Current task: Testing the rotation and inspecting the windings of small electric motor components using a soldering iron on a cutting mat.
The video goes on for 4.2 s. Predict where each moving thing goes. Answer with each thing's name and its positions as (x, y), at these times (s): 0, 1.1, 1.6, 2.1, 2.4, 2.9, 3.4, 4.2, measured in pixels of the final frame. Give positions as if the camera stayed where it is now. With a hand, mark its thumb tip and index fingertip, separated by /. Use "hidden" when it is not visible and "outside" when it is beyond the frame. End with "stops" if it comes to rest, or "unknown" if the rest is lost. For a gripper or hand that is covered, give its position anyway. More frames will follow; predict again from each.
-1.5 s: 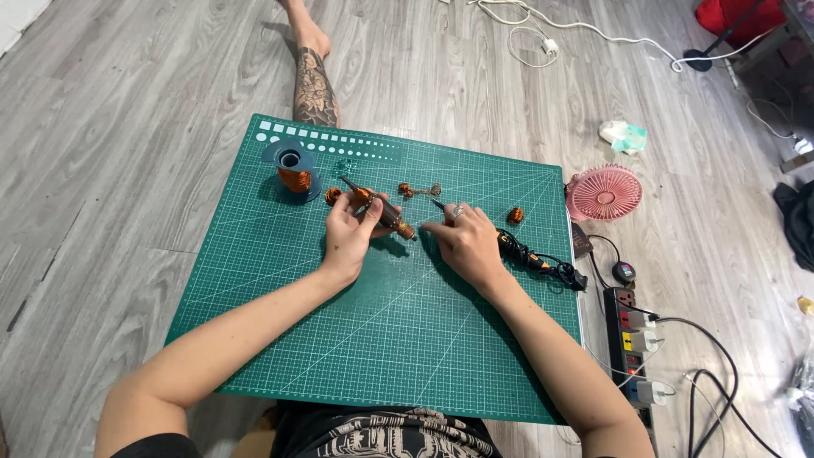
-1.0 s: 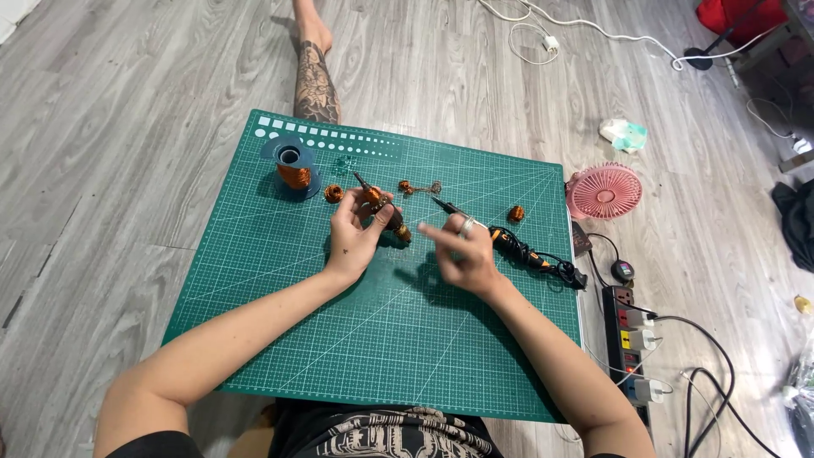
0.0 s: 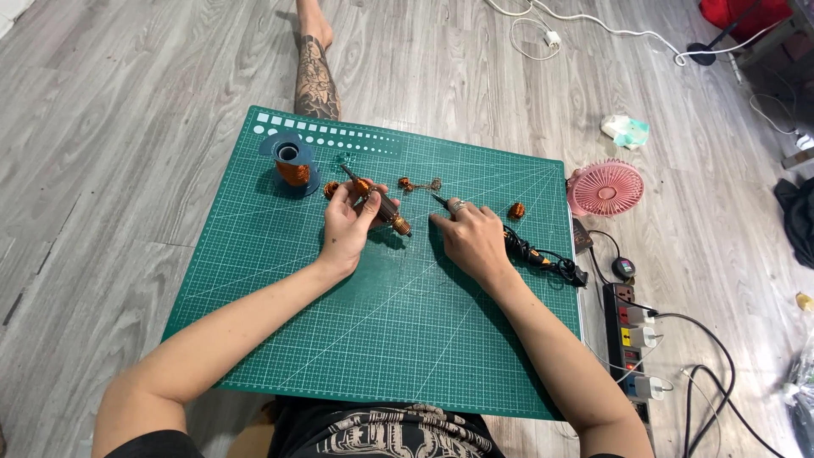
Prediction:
right hand: (452, 214)/(435, 221) (460, 203)/(467, 169) (484, 201)/(469, 186) (438, 227)/(420, 222) (424, 225)/(411, 225) (408, 248)/(408, 245) (462, 208)/(442, 205) (465, 212)/(450, 216)

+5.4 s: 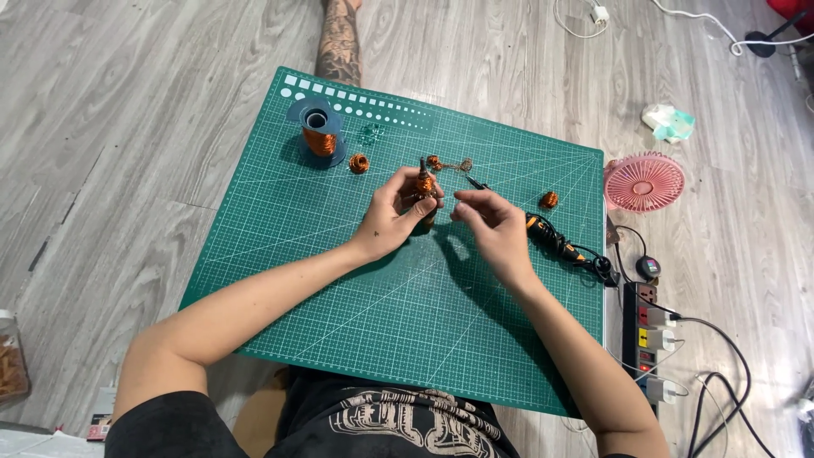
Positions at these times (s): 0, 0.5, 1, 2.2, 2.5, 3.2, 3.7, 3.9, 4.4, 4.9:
copper-wound motor armature: (425, 195) (429, 212) (438, 230) (441, 234) (424, 207) (432, 219) (433, 231) (433, 234) (422, 214) (435, 240)
left hand: (437, 198)/(436, 179) (450, 217)/(450, 198) (437, 239)/(451, 204) (445, 237)/(459, 221) (437, 213)/(437, 193) (440, 222)/(452, 206) (443, 230)/(450, 214) (442, 236)/(452, 211) (434, 216)/(438, 197) (452, 243)/(457, 230)
right hand: (460, 209)/(457, 194) (455, 217)/(449, 212) (468, 206)/(469, 204) (462, 211)/(465, 207) (455, 219)/(454, 214) (459, 221)/(461, 219) (464, 210)/(462, 213) (463, 206)/(464, 209) (453, 231)/(451, 232) (467, 204)/(468, 206)

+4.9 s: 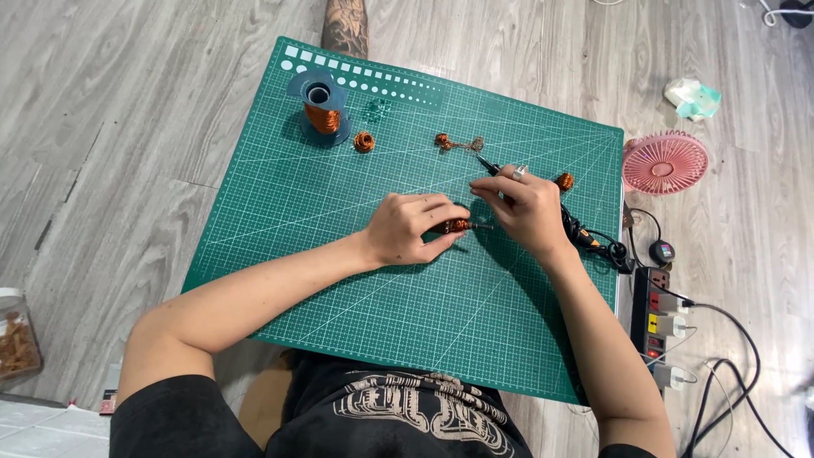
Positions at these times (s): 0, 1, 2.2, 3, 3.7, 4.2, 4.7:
copper-wound motor armature: (443, 225) (432, 212) (364, 123) (259, 62) (423, 197) (424, 206) (425, 205)
left hand: (460, 229)/(466, 215) (457, 211)/(456, 200) (367, 93)/(380, 103) (242, 17)/(267, 29) (444, 178)/(442, 192) (443, 188)/(443, 203) (445, 190)/(446, 202)
right hand: (477, 188)/(477, 190) (468, 208)/(454, 202) (480, 193)/(490, 182) (486, 186)/(480, 179) outside unknown

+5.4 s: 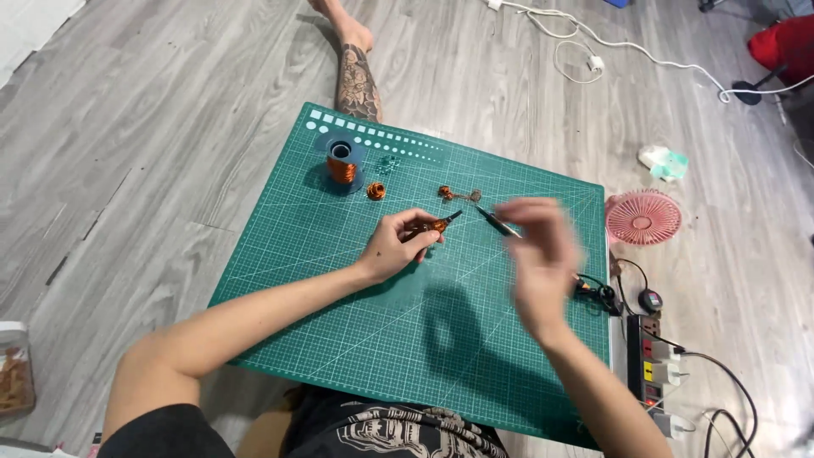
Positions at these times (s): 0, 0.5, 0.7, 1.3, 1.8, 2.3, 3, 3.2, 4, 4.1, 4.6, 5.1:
copper-wound motor armature: (418, 232) (424, 233) (423, 244) (434, 262) (436, 265) (428, 247) (433, 269) (425, 251) (433, 270) (432, 271) (431, 260) (433, 264)
left hand: (438, 233)/(441, 224) (441, 237)/(443, 226) (444, 248)/(444, 234) (445, 268)/(449, 250) (448, 270)/(456, 254) (444, 253)/(445, 234) (446, 273)/(456, 259) (443, 258)/(444, 240) (446, 273)/(459, 251) (447, 273)/(457, 259) (444, 261)/(449, 247) (440, 263)/(452, 252)
right hand: (505, 227)/(508, 216) (455, 249)/(451, 242) (460, 255)/(458, 251) (466, 250)/(467, 253) (466, 246)/(463, 244) (461, 253)/(456, 249) (468, 247)/(464, 244) (463, 252)/(461, 252) (459, 250)/(459, 247) (455, 252)/(453, 250) (461, 252)/(452, 254) (459, 239)/(460, 238)

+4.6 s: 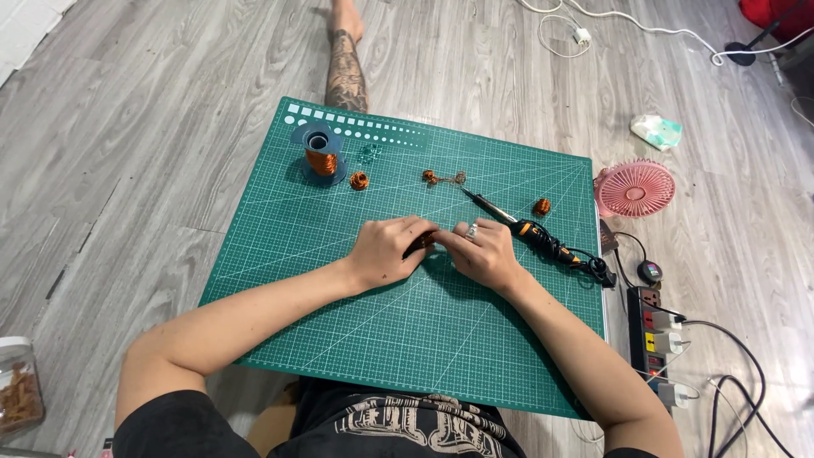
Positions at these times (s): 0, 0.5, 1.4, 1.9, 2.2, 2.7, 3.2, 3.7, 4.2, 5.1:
copper-wound motor armature: (417, 244) (420, 248) (415, 243) (406, 224) (413, 233) (416, 245) (413, 232) (416, 250) (409, 228) (416, 244)
left hand: (431, 244)/(434, 229) (428, 247)/(437, 234) (423, 244)/(430, 226) (418, 227)/(420, 210) (423, 235)/(428, 219) (430, 243)/(434, 230) (426, 232)/(424, 217) (431, 252)/(436, 237) (425, 231)/(420, 214) (427, 246)/(428, 230)
right hand: (445, 233)/(436, 236) (444, 220)/(445, 219) (440, 230)/(440, 227) (437, 234)/(432, 232) (445, 228)/(440, 235) (443, 223)/(443, 220) (443, 230)/(438, 236) stops

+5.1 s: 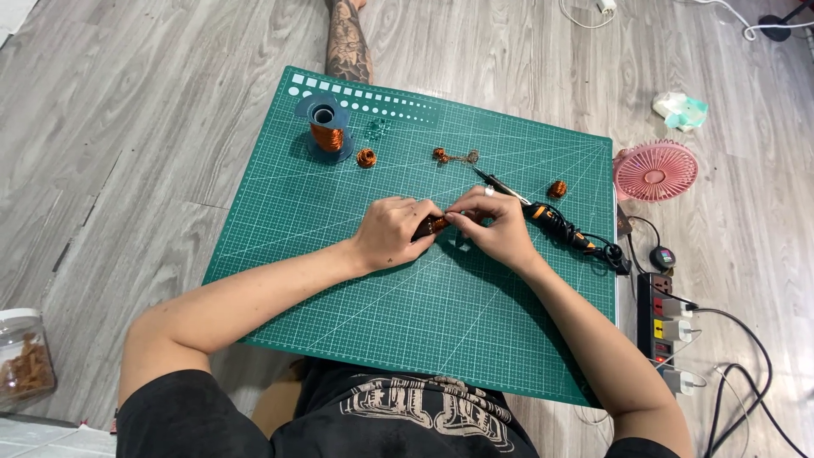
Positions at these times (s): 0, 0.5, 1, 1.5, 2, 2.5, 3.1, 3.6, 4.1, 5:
left hand: (435, 231)/(438, 214) (449, 238)/(455, 224) (442, 231)/(449, 211) (439, 209)/(453, 206) (440, 224)/(448, 203) (439, 225)/(454, 216) (438, 237)/(452, 225) (442, 238)/(450, 222) (436, 213)/(447, 222) (433, 213)/(445, 216)

